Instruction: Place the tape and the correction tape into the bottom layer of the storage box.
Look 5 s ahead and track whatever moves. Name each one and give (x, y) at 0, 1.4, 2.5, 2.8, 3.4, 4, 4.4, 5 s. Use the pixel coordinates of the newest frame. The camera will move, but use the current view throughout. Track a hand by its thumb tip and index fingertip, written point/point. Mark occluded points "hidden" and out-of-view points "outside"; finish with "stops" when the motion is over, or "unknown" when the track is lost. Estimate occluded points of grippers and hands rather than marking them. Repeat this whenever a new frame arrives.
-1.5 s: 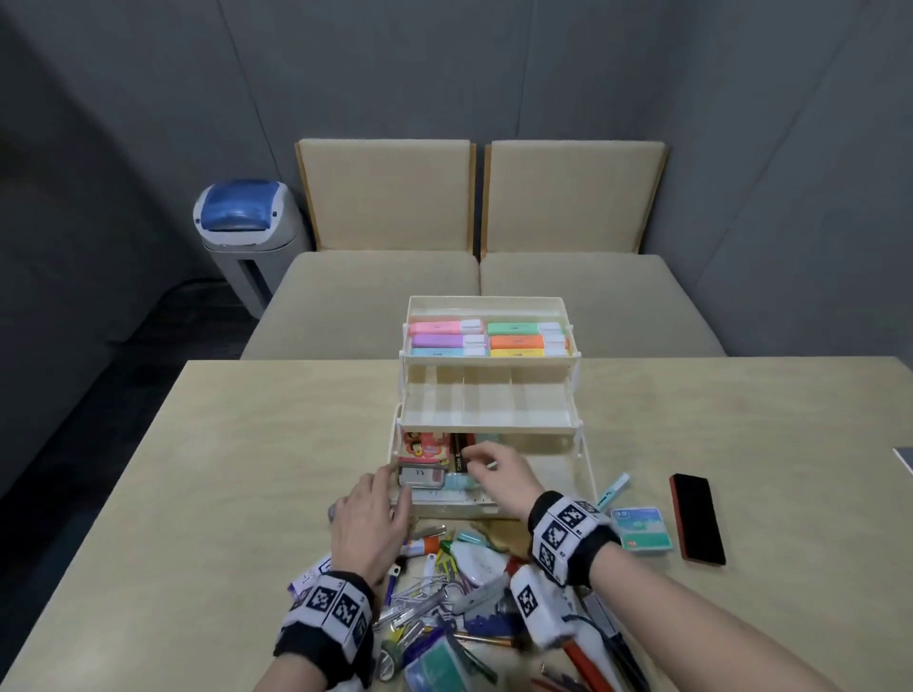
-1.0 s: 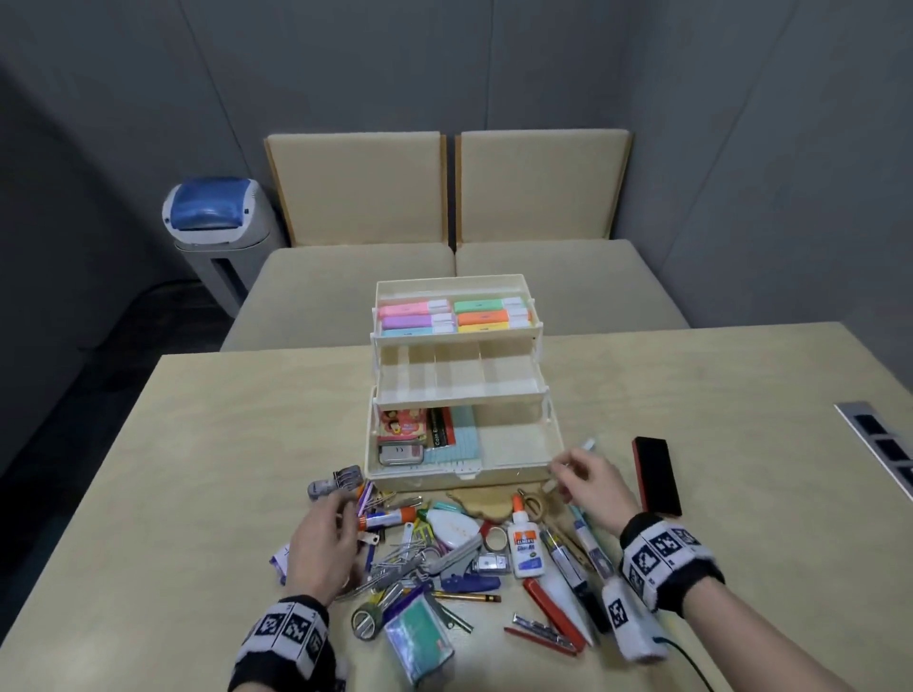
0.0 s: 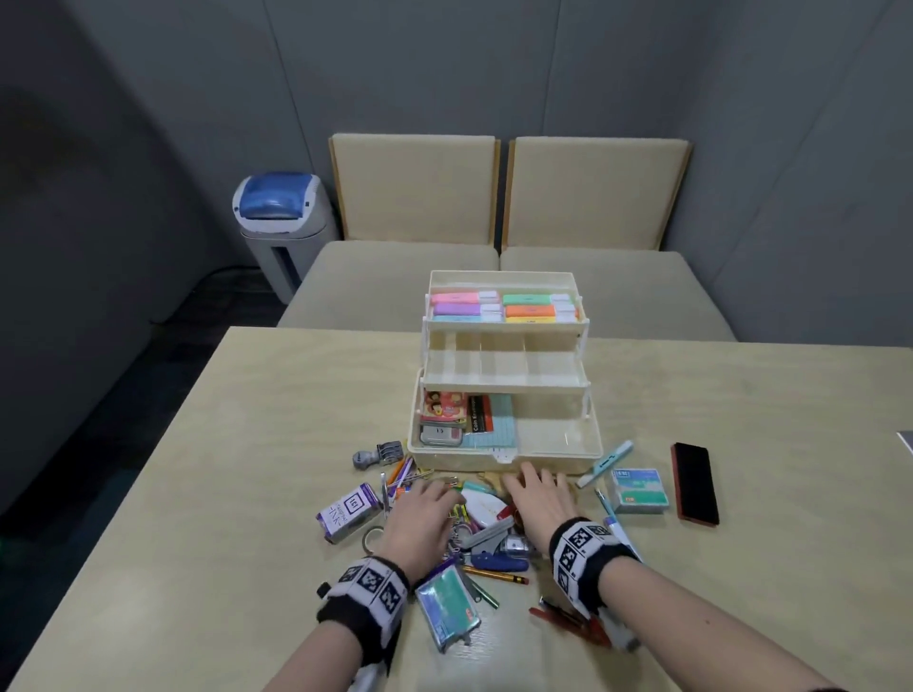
black and red board eraser: (695, 482) (695, 482) (695, 482) (695, 482) (688, 470) (500, 412) (484, 413) (478, 420)
green and white correction tape: (484, 504) (548, 414) stops
left hand: (452, 512)/(466, 487) (479, 485)/(486, 476) (540, 410)/(539, 414) (538, 411)/(534, 423) (478, 419)/(486, 415) (443, 437)/(449, 435) (477, 432)/(467, 443) (473, 430)/(456, 454)
right hand: (533, 507)/(510, 477) (562, 430)/(555, 425) (592, 423)/(579, 416) (608, 425)/(595, 413) (665, 494)/(707, 469) (507, 431)/(518, 417) (481, 419)/(492, 411) (502, 419)/(500, 411)

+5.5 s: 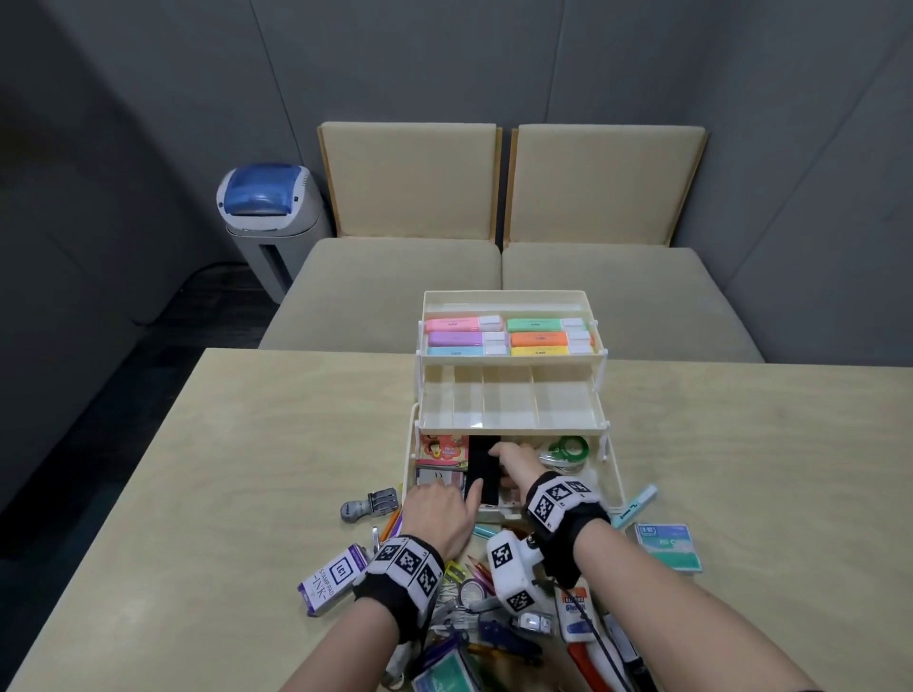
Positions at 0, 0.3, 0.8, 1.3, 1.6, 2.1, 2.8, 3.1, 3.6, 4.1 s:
red stapler: (586, 668) (586, 668) (586, 668) (586, 668) (586, 668) (586, 668) (586, 668) (579, 670) (603, 649) (636, 537)
left hand: (484, 483)/(456, 507) (478, 482)/(457, 498) (414, 570)/(419, 579) (502, 633)/(499, 579) (507, 641)/(514, 580) (490, 625)/(485, 549) (492, 595)/(487, 540) (496, 581)/(498, 544) (548, 477)/(546, 450) (580, 472)/(567, 450)
right hand: (489, 452)/(500, 456) (500, 452)/(503, 450) (587, 573)/(575, 575) (569, 592)/(586, 552) (575, 597)/(576, 549) (609, 537)/(603, 532) (612, 636)/(620, 606) outside/(572, 639) (592, 668)/(593, 595) (634, 533)/(634, 501)

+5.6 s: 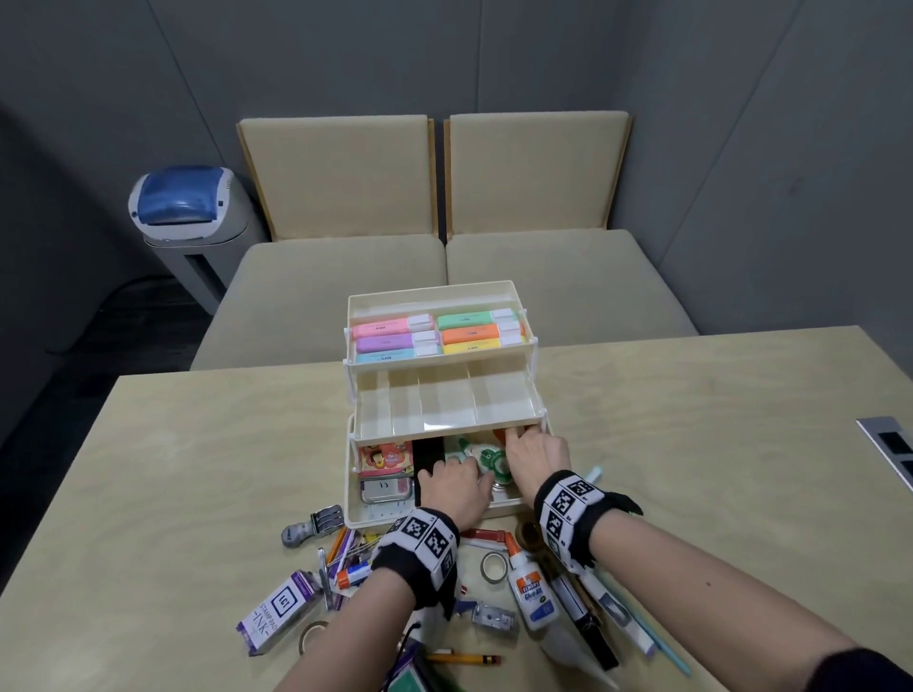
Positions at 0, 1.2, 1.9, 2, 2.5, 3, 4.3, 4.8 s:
red stapler: (502, 439) (530, 440) (527, 433) stops
small blue stapler: hidden hidden hidden hidden hidden hidden (426, 615) (431, 595)
left hand: (488, 469)/(471, 475) (488, 451)/(481, 446) (492, 457)/(482, 450) (493, 456)/(485, 450) (492, 448)/(488, 451) (493, 447)/(482, 437) (285, 584)/(305, 574) (304, 606)/(326, 599)
right hand: (521, 444)/(518, 440) (535, 476)/(533, 477) (499, 469)/(502, 448) (502, 466)/(505, 446) (522, 463)/(511, 439) (610, 494)/(595, 470) (447, 631)/(440, 615) (450, 607)/(429, 581)

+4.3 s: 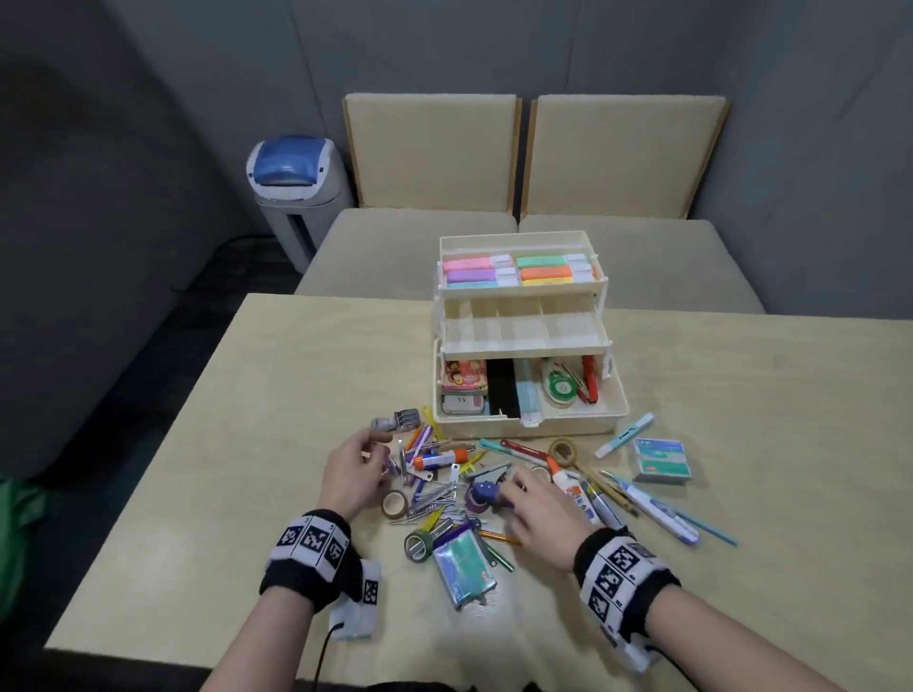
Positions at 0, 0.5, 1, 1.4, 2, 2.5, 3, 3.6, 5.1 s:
small blue stapler: (486, 492) (490, 483) (573, 380) (574, 405) (573, 410) (570, 409) (571, 405) (564, 412) (578, 400)
left hand: (379, 446)/(394, 443) (392, 466)/(409, 463) (454, 397)/(470, 395) (495, 393)/(510, 393) (500, 392)/(514, 393) (508, 392)/(521, 395) (546, 387)/(550, 390) (550, 383)/(547, 377) (545, 379)/(554, 374)
right hand: (504, 504)/(498, 495) (505, 495)/(489, 473) (595, 383)/(587, 372) (592, 405)/(588, 398) (596, 406)/(591, 403) (591, 397)/(572, 400) (614, 379)/(604, 363) (579, 400)/(577, 391) (624, 393)/(606, 379)

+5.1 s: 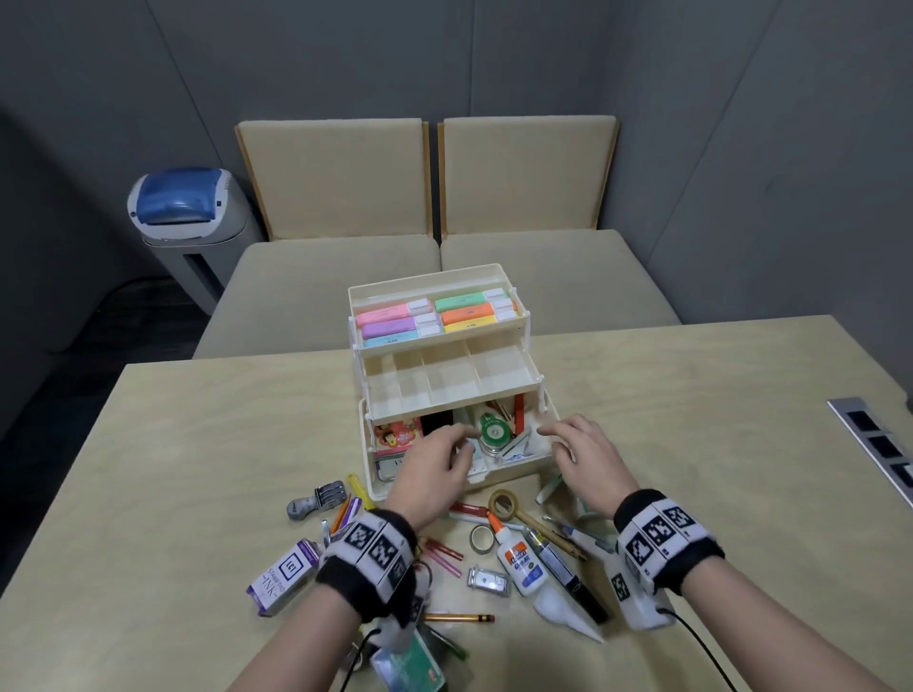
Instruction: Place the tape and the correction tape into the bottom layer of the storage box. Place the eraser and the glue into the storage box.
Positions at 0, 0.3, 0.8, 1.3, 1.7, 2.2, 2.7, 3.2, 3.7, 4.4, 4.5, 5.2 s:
teal and white card box: hidden (601, 500) (593, 496) (582, 515) (546, 518) (544, 448) (525, 419) (515, 365) (503, 366) (468, 358) (441, 368) (431, 379)
teal plastic-wrapped pad: (409, 665) (409, 665) (409, 665) (409, 665) (425, 658) (455, 394) (463, 374) (461, 375) (448, 361) (433, 352) stops
left hand: (472, 441)/(482, 431) (444, 531)/(456, 530) (403, 561)/(414, 562) (410, 619)/(402, 588) (392, 688)/(441, 619) (464, 425)/(441, 397) (465, 374)/(448, 345) (461, 386)/(451, 351) (428, 391)/(437, 368) (409, 363)/(414, 349) (383, 369)/(390, 355) (358, 391)/(369, 379)
right hand: (555, 440)/(536, 426) (535, 553)/(520, 551) (581, 512)/(585, 477) (571, 500)/(584, 482) (538, 507)/(549, 479) (544, 437)/(549, 413) (524, 413)/(528, 389) (516, 357)/(512, 343) (505, 357)/(502, 345) (456, 368)/(469, 345) (430, 370)/(444, 353) (444, 385)/(431, 368)

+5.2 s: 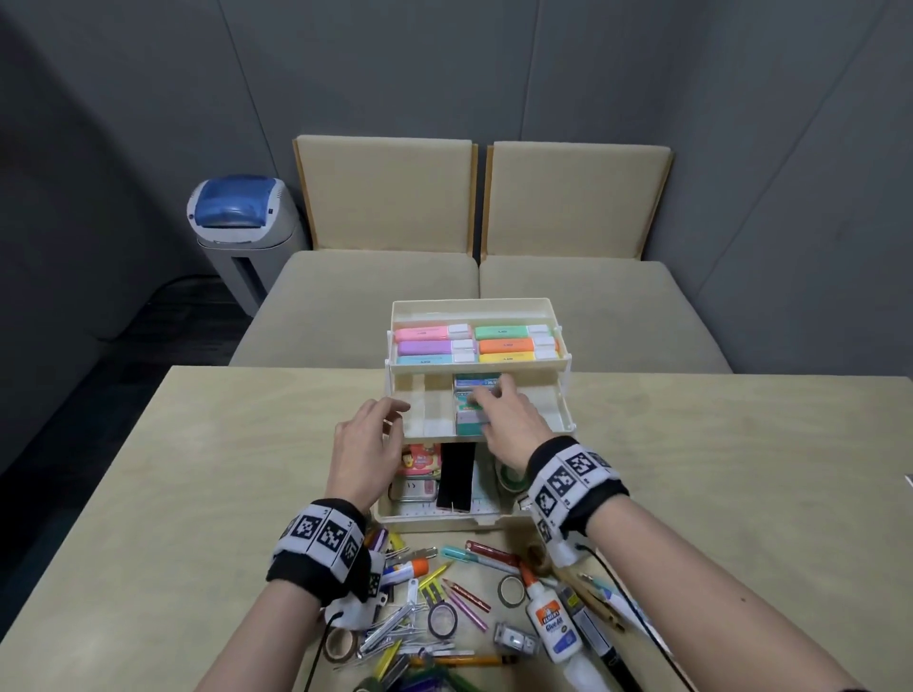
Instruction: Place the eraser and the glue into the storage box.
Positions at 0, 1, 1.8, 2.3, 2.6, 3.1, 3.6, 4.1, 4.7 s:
white glue bottle with orange cap: (551, 619) (551, 619) (547, 603) (566, 486) (554, 467) (549, 486) (534, 499) (544, 502) (544, 502)
purple and white ink box: (300, 633) (300, 633) (300, 633) (300, 633) hidden hidden hidden (311, 615) (272, 566)
left hand: (398, 421)/(409, 410) (439, 564)/(446, 560) (386, 608)/(398, 608) (382, 583)/(394, 586) (350, 579)/(364, 580) (357, 572)/(370, 573) (340, 584)/(352, 581) (291, 604)/(282, 587) (299, 564)/(275, 546)
right hand: (485, 422)/(473, 402) (533, 535)/(526, 533) (539, 620)/(557, 582) (568, 484)/(574, 467) (555, 466)/(569, 451) (560, 485)/(551, 473) (548, 478)/(536, 488) (488, 600)/(478, 589) (391, 585)/(352, 542)

